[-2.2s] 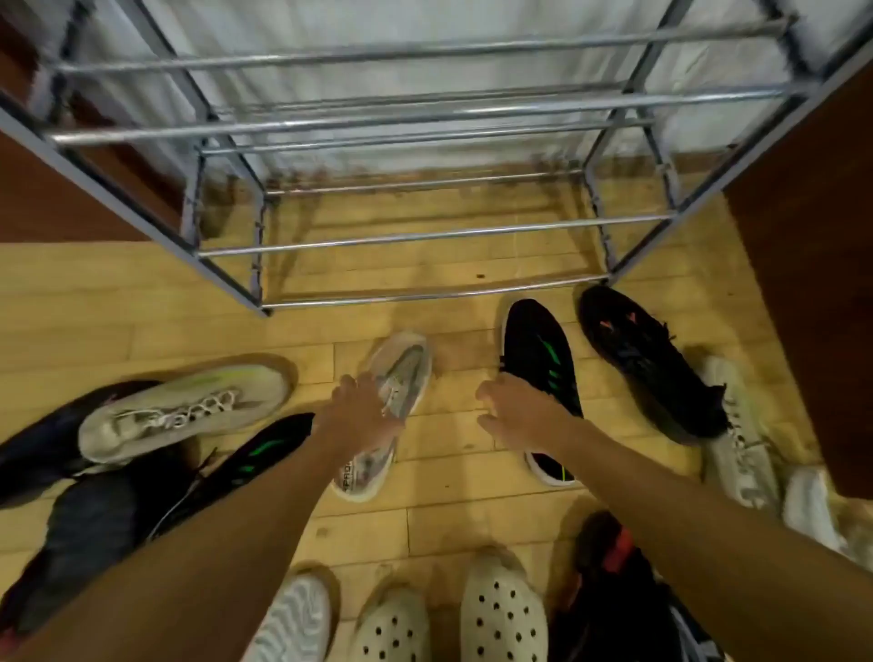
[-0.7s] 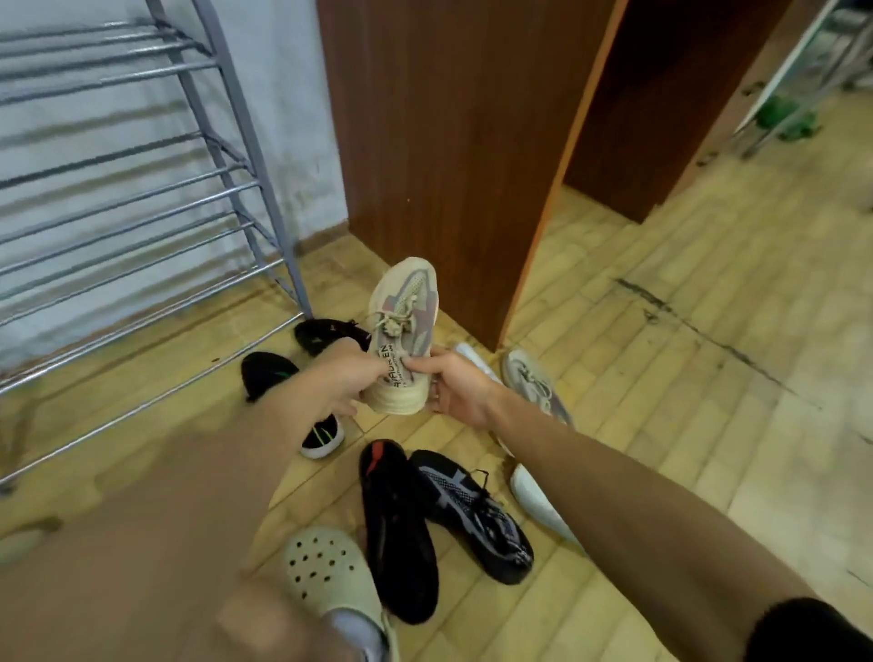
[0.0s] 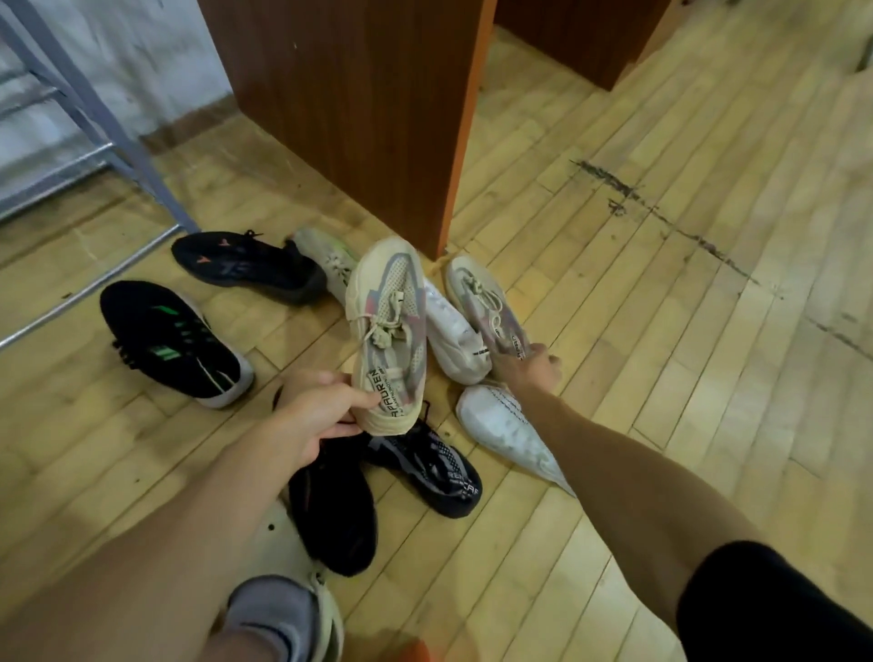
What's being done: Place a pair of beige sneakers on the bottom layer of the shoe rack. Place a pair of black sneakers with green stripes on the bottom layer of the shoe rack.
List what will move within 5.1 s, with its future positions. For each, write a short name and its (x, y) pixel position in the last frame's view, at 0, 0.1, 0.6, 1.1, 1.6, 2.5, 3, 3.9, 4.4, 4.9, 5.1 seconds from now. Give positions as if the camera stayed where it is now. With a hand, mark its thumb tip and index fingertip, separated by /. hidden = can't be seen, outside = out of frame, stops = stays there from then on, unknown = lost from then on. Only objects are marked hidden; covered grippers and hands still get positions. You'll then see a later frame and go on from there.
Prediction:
beige sneaker with grey panels: (389, 334) (386, 339) (339, 317) (175, 291) outside outside outside stops
beige sneaker with grey panels: (487, 311) (488, 314) (484, 298) (314, 293) (95, 267) outside outside outside stops
black sneaker with green stripes: (175, 343) (175, 343) (175, 343) (175, 343) (175, 343) (175, 343) (175, 343) (175, 343) (176, 344) (152, 339) (47, 325)
left hand: (383, 404)/(373, 389) (382, 405)/(373, 392) (339, 378)/(327, 370) (172, 347)/(153, 342) outside outside outside outside/(18, 309) (172, 363)/(175, 362) (85, 356)/(106, 368) outside
right hand: (499, 347)/(527, 352) (501, 356)/(526, 367) (497, 312)/(489, 336) (299, 332)/(317, 330) (111, 299)/(129, 297) outside outside (153, 282)/(183, 280) (212, 364)/(236, 344) (202, 341)/(205, 331) (129, 317)/(138, 311)

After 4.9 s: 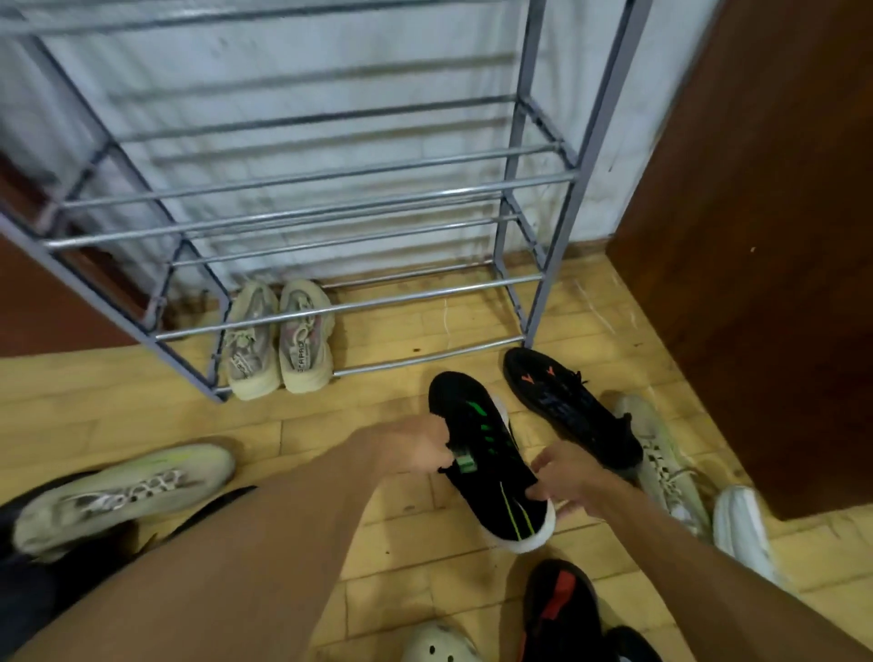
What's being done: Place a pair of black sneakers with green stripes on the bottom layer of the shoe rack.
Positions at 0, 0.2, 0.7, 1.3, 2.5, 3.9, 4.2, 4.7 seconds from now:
black sneaker with green stripes: (488, 459) (468, 436) (81, 333) (10, 566) (259, 496) (469, 324) (474, 323) (471, 314)
black sneaker with green stripes: (218, 505) (218, 505) (218, 505) (218, 505) (181, 601) (410, 327) (419, 322) (420, 317)
left hand: (451, 458)/(446, 465) (401, 426)/(388, 440) outside/(35, 391) outside outside (399, 362)/(400, 363) (410, 358)/(410, 359) (424, 358)/(418, 361)
right hand: (528, 491)/(531, 478) (526, 472)/(530, 465) (120, 424)/(130, 375) outside/(46, 608) (289, 520)/(298, 501) (488, 363)/(486, 352) (494, 363)/(493, 349) (494, 353)/(498, 346)

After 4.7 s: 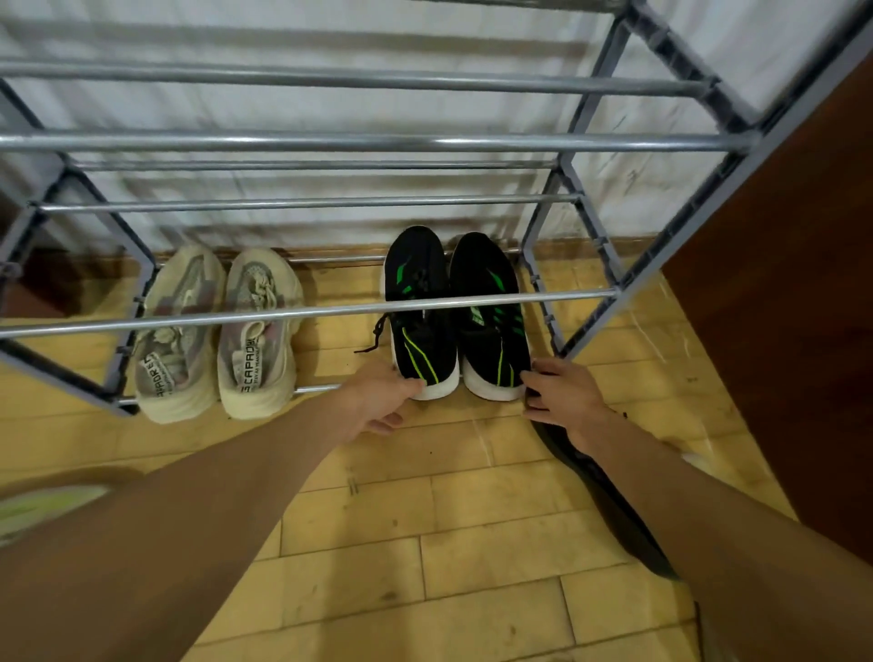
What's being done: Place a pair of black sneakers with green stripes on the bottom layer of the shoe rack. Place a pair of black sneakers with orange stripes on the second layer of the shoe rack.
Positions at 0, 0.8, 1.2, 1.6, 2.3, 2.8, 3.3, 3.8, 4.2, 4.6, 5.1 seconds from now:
black sneaker with orange marks: hidden (672, 521) (626, 480) (635, 518) hidden hidden hidden outside outside outside outside
left hand: (426, 381)/(416, 380) (672, 604)/(648, 544) (612, 558)/(591, 511) (593, 563)/(577, 519) unknown
right hand: (522, 378)/(525, 366) (708, 541)/(722, 567) (672, 540)/(702, 536) (643, 580)/(659, 578) unknown

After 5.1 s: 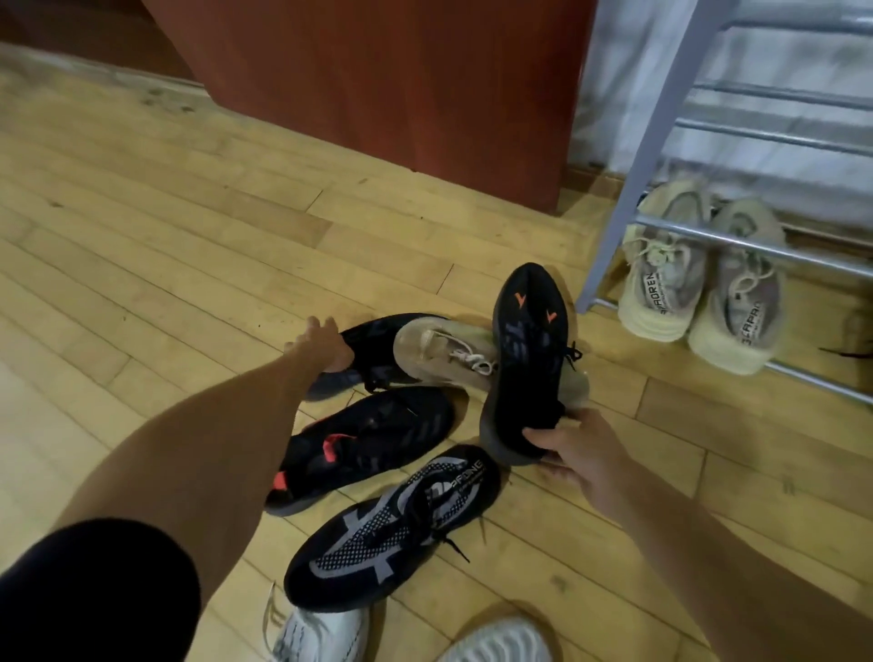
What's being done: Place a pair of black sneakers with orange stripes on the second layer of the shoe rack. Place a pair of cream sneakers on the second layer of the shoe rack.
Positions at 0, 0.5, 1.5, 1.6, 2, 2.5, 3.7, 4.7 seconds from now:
black sneaker with orange marks: (528, 363) (541, 378) (854, 496) outside outside outside outside outside
black sneaker with orange marks: (371, 352) (352, 386) (353, 479) (378, 483) (560, 435) (836, 268) (801, 143) (801, 143)
cream sneaker with lime streak: (457, 355) (457, 355) (457, 355) (457, 355) (457, 355) (457, 355) (457, 355) (491, 374)
left hand: (345, 357)/(327, 329) (310, 405)/(297, 387) (315, 542)/(300, 501) (341, 554)/(329, 511) (470, 575)/(449, 507) (780, 360)/(726, 340) (705, 224)/(698, 240) (436, 369)/(436, 342)
right hand: (521, 434)/(539, 412) (558, 471)/(587, 437) outside outside outside outside outside/(849, 319) (602, 468)/(572, 448)

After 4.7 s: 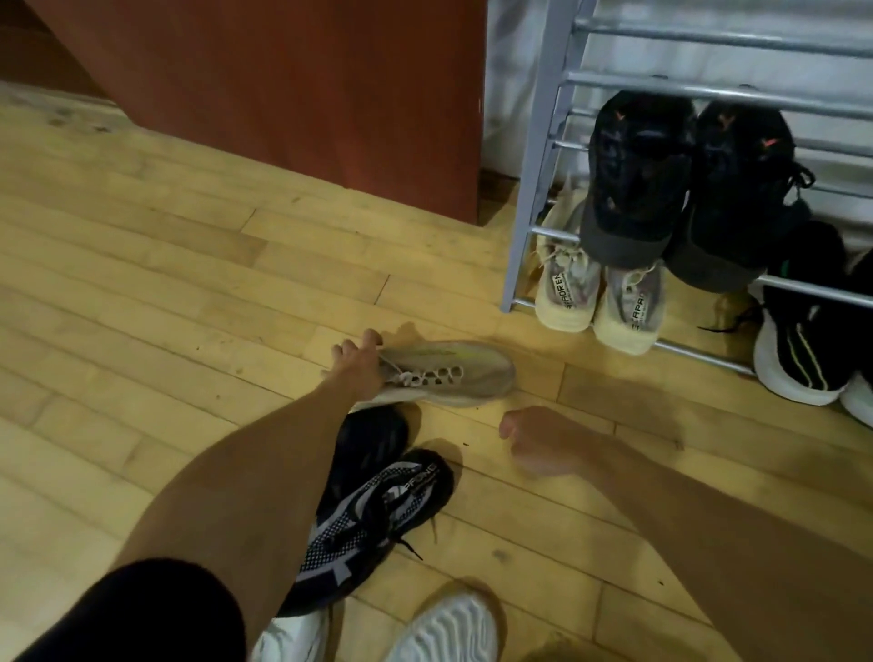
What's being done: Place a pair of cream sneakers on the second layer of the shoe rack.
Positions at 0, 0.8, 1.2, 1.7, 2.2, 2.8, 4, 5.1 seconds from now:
cream sneaker with lime streak: (430, 374) (567, 348) hidden hidden outside outside outside outside
left hand: (375, 374)/(374, 349) (460, 359)/(441, 342) unknown
right hand: (524, 447)/(501, 434) (759, 494)/(730, 481) unknown

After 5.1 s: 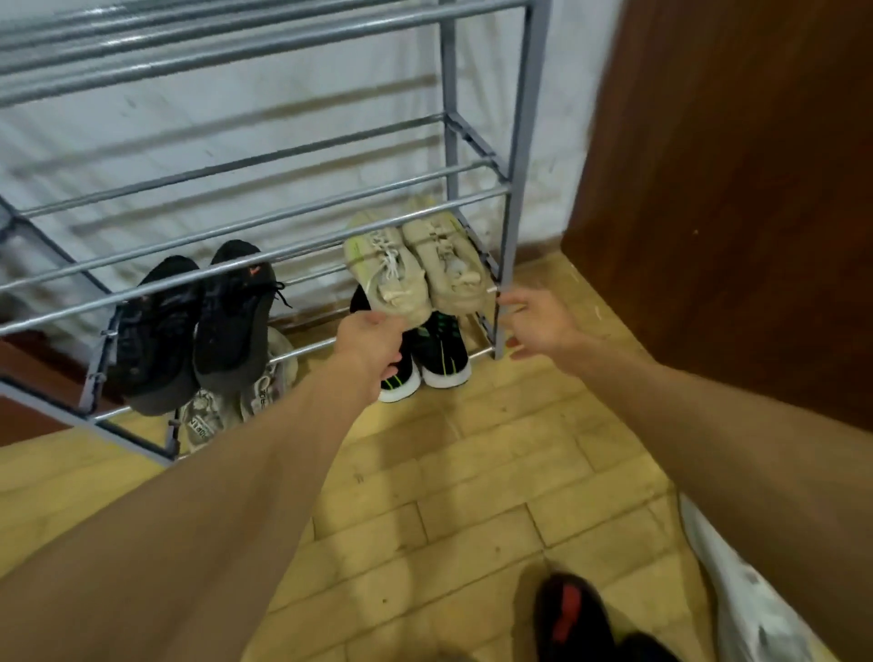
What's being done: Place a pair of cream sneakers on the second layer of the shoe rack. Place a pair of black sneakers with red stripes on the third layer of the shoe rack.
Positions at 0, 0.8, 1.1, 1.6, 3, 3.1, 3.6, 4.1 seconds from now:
black sneaker with red stripe: (573, 621) (573, 621) outside (588, 654) outside outside outside outside
left hand: (406, 321)/(397, 321) (603, 659)/(599, 655) (542, 636)/(546, 620) (524, 617)/(533, 593) outside outside outside outside
right hand: (501, 320)/(494, 302) (629, 609)/(627, 582) (551, 620)/(567, 568) (613, 576)/(615, 546) outside outside outside outside

